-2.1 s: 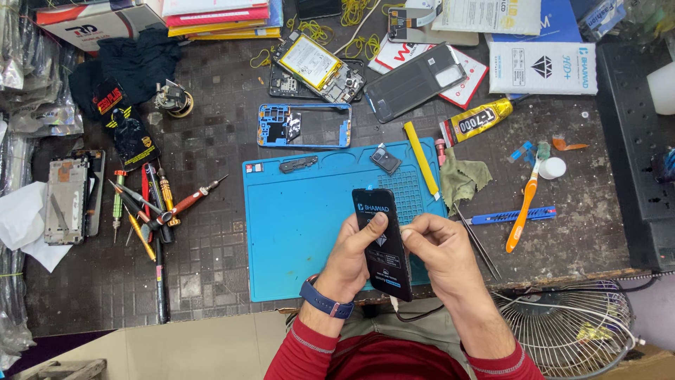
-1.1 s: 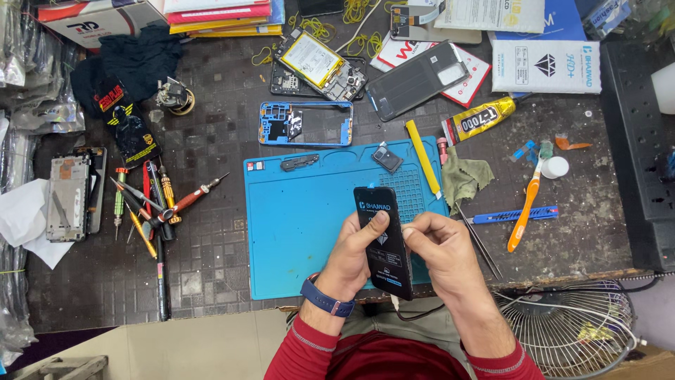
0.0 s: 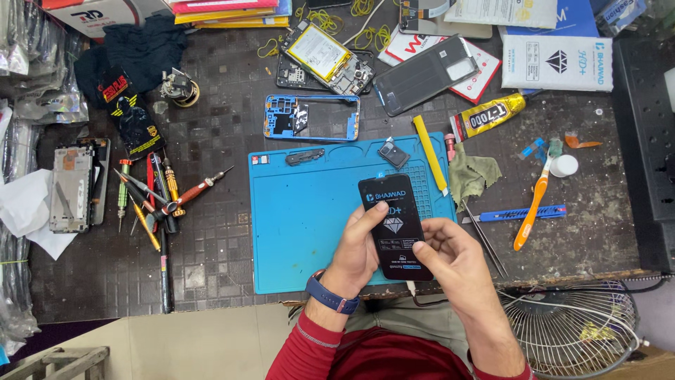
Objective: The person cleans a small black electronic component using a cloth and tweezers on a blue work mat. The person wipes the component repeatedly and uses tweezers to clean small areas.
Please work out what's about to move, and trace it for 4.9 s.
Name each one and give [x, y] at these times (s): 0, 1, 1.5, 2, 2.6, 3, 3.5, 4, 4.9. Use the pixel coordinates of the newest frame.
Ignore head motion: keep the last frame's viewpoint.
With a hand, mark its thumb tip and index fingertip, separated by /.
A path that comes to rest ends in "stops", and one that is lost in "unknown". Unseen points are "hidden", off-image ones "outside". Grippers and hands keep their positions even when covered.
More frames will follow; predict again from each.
black phone with printed screen film: [395, 227] [458, 231] [615, 227] [613, 225] [626, 225] [621, 227] [632, 232] [660, 243] [652, 253]
white charging cable: [410, 287] [468, 295] [584, 288] [586, 288] [592, 288] [589, 288] [596, 293] [614, 304] [616, 318]
white screen protector packet: [557, 62] [557, 62] [557, 62] [557, 62] [557, 62] [557, 62] [572, 62] [674, 26] [635, 198]
left hand: [382, 203]/[399, 202] [388, 212]/[402, 203] [378, 201]/[400, 206] [380, 202]/[400, 207] [501, 168]/[488, 168] [536, 69]/[497, 68] [542, 77]/[502, 71] [629, 30]/[606, 21] [608, 155]/[623, 146]
right hand: [417, 245]/[414, 229] [486, 249]/[486, 229] [630, 254]/[641, 240] [630, 253]/[639, 239] [637, 251]/[641, 235] [638, 249]/[640, 234] [650, 255]/[652, 238] [672, 272]/outside [670, 284]/[672, 266]

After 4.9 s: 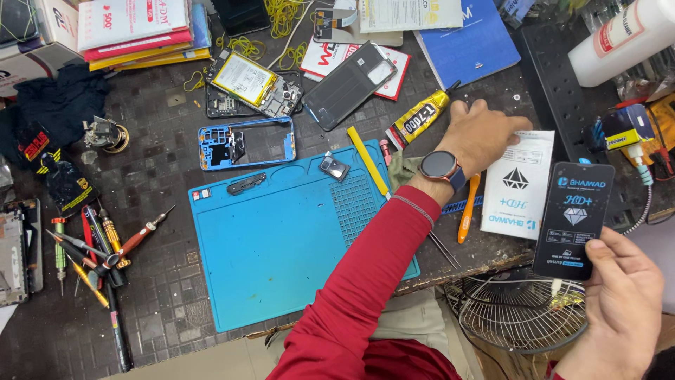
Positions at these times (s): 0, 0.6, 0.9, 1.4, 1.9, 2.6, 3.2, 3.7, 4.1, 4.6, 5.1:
black phone with printed screen film: [574, 221] [556, 198] [544, 198] [540, 212] [529, 195] [527, 192] [526, 189] [523, 178] [506, 190] stops
white charging cable: [556, 286] [545, 263] [540, 260] [546, 275] [539, 255] hidden hidden hidden [524, 246] stops
white screen protector packet: [517, 184] [448, 201] stops
orange toothbrush: [470, 196] [470, 196] [459, 203] [459, 211] [437, 199] stops
blue utility knife: [457, 207] [457, 207] [457, 207] [458, 209] [435, 214] [407, 212] stops
white bottle cap: hidden hidden [485, 153] [453, 126] hidden hidden hidden hidden [431, 138] stops
small black electronic component: [334, 167] [334, 167] [334, 167] [334, 167] [334, 167] [334, 167] [334, 167] [334, 167] [334, 167] [334, 167] [334, 186]
left hand: [517, 139]/[528, 128] [504, 173]/[513, 122] [487, 163]/[509, 131] [493, 211]/[493, 157] [481, 188]/[491, 142] [489, 176]/[486, 142] [488, 174]/[488, 136] [495, 171]/[486, 130] [419, 227]/[408, 194] [298, 218]/[303, 202] [315, 218]/[305, 200]
right hand: [592, 246]/[592, 229] [576, 219]/[580, 207] [567, 216]/[573, 202] [564, 226]/[569, 213] [552, 206]/[555, 193] [537, 204]/[560, 196] [503, 214]/[558, 189] [504, 205]/[554, 184] [443, 223]/[468, 205] [327, 200]/[337, 168] [340, 193]/[339, 183]

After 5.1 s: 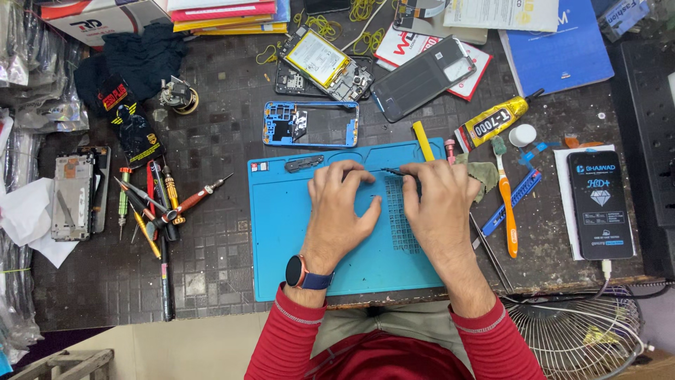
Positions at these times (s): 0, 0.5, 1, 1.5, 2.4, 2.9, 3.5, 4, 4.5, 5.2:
small black electronic component: [394, 172] [409, 197] [405, 210] [401, 221] [386, 239] stops
olive green cloth: [482, 177] [482, 177] [482, 177] [482, 177] [477, 170] [393, 231] [394, 236] [384, 229] [401, 222] [397, 229]
metal tweezers: [491, 253] [491, 253] [491, 253] [491, 253] [491, 253] [491, 253] [493, 241] [450, 238] [446, 227] [447, 240]
left hand: [376, 201]/[369, 181] [372, 190]/[370, 186] [372, 198]/[370, 192] [362, 183]/[353, 181] [258, 188]/[222, 192] [378, 216]/[373, 210] [384, 229]/[383, 220] [365, 225]/[362, 225] [379, 215]/[379, 197] [399, 230]/[407, 219]
right hand: [405, 180]/[406, 170] [425, 202]/[430, 186] [421, 215]/[427, 199] [414, 228]/[418, 214] [481, 191]/[488, 187] [413, 256]/[426, 235] [493, 263]/[498, 245] [453, 253]/[439, 240] [415, 237]/[415, 231] [432, 247]/[419, 227]

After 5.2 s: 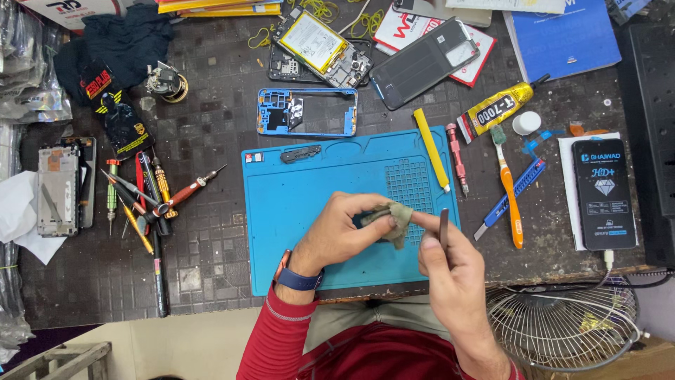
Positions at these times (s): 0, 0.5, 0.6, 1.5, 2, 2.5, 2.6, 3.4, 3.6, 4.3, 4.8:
olive green cloth: [391, 222] [387, 235] [388, 234] [386, 224] [368, 216] [369, 220] [365, 221] [362, 220] [361, 220] [367, 216] [367, 217]
metal tweezers: [443, 231] [443, 230] [445, 235] [441, 226] [435, 218] [456, 206] [458, 207] [426, 222] [421, 221] [414, 217] [404, 220]
left hand: [394, 222]/[402, 210] [389, 232]/[404, 222] [391, 232]/[401, 213] [401, 257]/[402, 214] [385, 219]/[389, 208] [379, 216]/[380, 204] [379, 216]/[378, 207] [377, 217]/[376, 208] [378, 217]/[375, 207] [385, 243]/[376, 207] [383, 241]/[375, 210]
right hand: [427, 239]/[414, 219] [403, 238]/[412, 221] [404, 238]/[413, 227] [403, 231]/[410, 228] [397, 229]/[402, 227] [451, 216]/[429, 219] [455, 216]/[434, 217] [408, 219]/[410, 213] [403, 218]/[406, 214] [395, 219]/[395, 212] [390, 222]/[388, 214]

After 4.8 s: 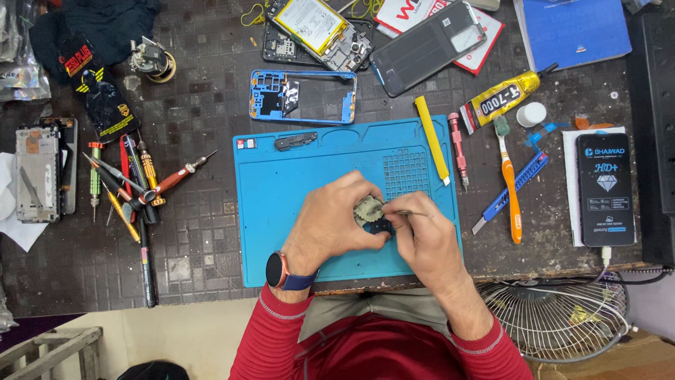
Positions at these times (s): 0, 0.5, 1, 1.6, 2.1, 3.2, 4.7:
metal tweezers: [407, 213] [417, 203] [403, 233] [386, 200] [419, 196] [425, 207] [429, 208]
left hand: [384, 234]/[377, 201] [384, 236]/[379, 204] [381, 238]/[378, 204] [382, 238]/[376, 203] [384, 238]/[377, 204] [376, 223]/[384, 196] [374, 224]/[382, 211]
right hand: [392, 215]/[390, 206] [395, 210]/[394, 203] [392, 224]/[387, 212] [387, 215]/[383, 207] [398, 205]/[396, 199] [398, 210]/[398, 203] [401, 215]/[404, 209]

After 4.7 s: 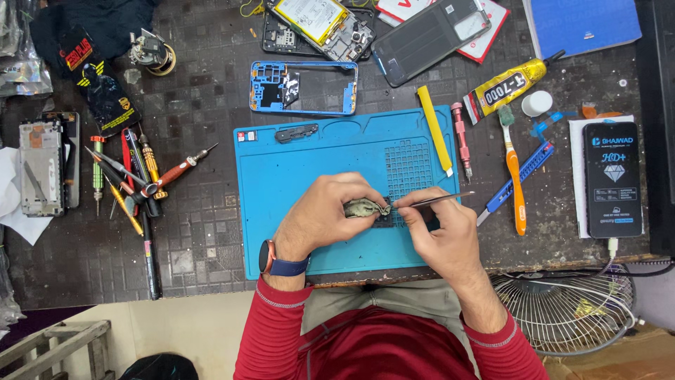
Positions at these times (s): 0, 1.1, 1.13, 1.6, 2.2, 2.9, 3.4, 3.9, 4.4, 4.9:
metal tweezers: [430, 201] [425, 202] [424, 201] [421, 216] [419, 207] [412, 219] [425, 192] [423, 227] [426, 194] [428, 196]
left hand: [375, 217]/[383, 204] [381, 230]/[382, 193] [382, 233]/[382, 192] [379, 232]/[384, 194] [378, 231]/[380, 196] [379, 231]/[380, 196] [379, 230]/[381, 197] [379, 230]/[381, 196] [379, 231]/[380, 198] [378, 216]/[383, 201]
right hand: [402, 208]/[405, 202] [399, 209]/[401, 203] [399, 209]/[401, 203] [395, 214]/[395, 208] [395, 212]/[394, 206] [393, 214]/[392, 208] [400, 204]/[398, 200] [395, 220]/[395, 211] [399, 206]/[400, 202] [400, 209]/[400, 203]

